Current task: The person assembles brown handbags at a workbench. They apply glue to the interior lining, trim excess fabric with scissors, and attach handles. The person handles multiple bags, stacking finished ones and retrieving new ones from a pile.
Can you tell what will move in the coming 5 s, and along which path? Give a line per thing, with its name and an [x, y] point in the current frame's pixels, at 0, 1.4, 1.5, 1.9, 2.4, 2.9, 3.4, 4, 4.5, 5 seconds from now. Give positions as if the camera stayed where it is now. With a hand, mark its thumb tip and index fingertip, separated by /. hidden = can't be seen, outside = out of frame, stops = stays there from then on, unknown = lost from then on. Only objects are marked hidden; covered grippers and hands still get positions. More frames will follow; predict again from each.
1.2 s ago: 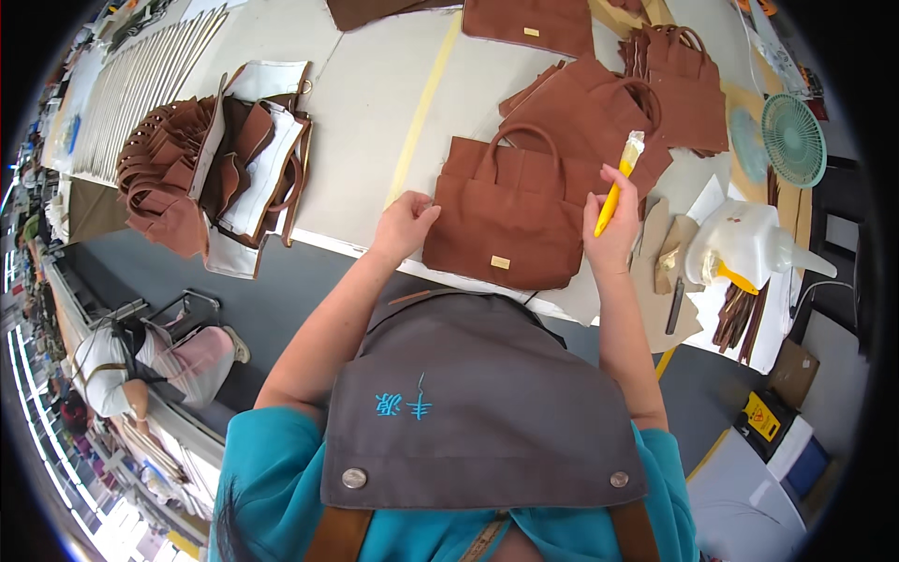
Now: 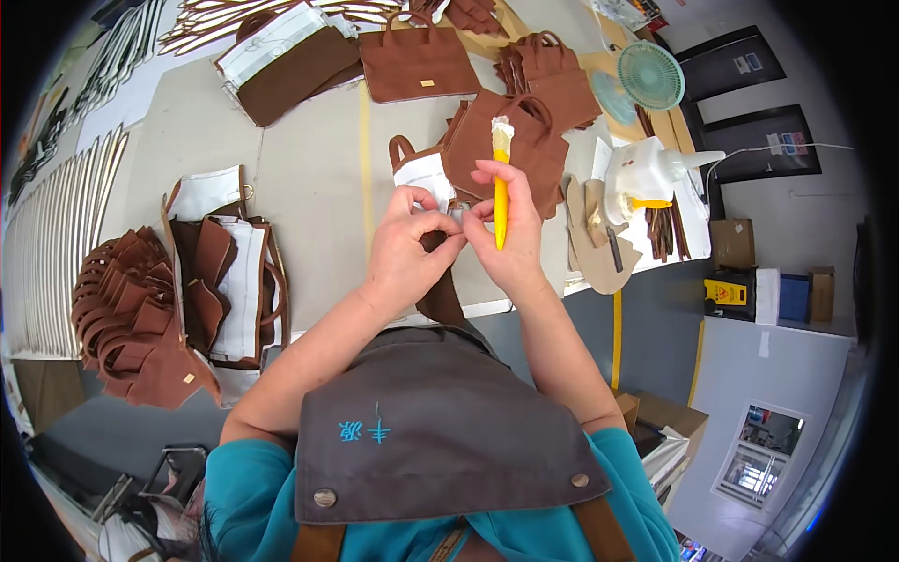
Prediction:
yellow-handled glue brush: [500, 183] [523, 139] [523, 141] [526, 148] [538, 155] [532, 155] [525, 148] [580, 162] [548, 156] [604, 168]
brown handbag panel with white lining: [435, 242] [465, 212] [465, 207] [464, 207] [468, 207] [470, 212] [465, 203] [474, 210] [481, 217] [481, 216]
left hand: [456, 241]/[452, 235] [470, 183]/[462, 182] [468, 182]/[461, 181] [477, 176]/[479, 164] [487, 179]/[492, 174] [489, 175]/[492, 174] [470, 185]/[464, 181] [489, 185]/[483, 188] [499, 192]/[492, 193] [503, 193]/[496, 193]
right hand: [470, 217]/[484, 169] [497, 175]/[505, 129] [499, 175]/[508, 129] [495, 180]/[511, 133] [507, 187]/[522, 141] [504, 188]/[515, 142] [503, 177]/[514, 134] [559, 140]/[552, 160] [532, 161]/[533, 163] [581, 155]/[580, 161]

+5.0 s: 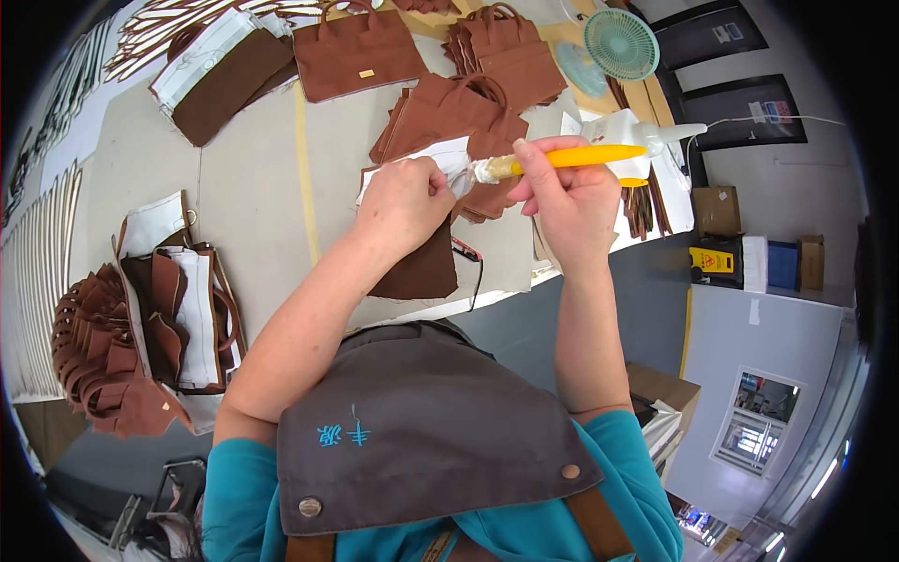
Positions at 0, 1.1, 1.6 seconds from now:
yellow-handled glue brush: [551, 160] [590, 138] [600, 205]
brown handbag panel with white lining: [417, 222] [415, 226] [290, 122]
left hand: [440, 193]/[433, 194] [437, 202]/[430, 200] [218, 100]/[247, 90]
right hand: [519, 147]/[521, 153] [546, 129]/[558, 128] [582, 195]/[585, 195]

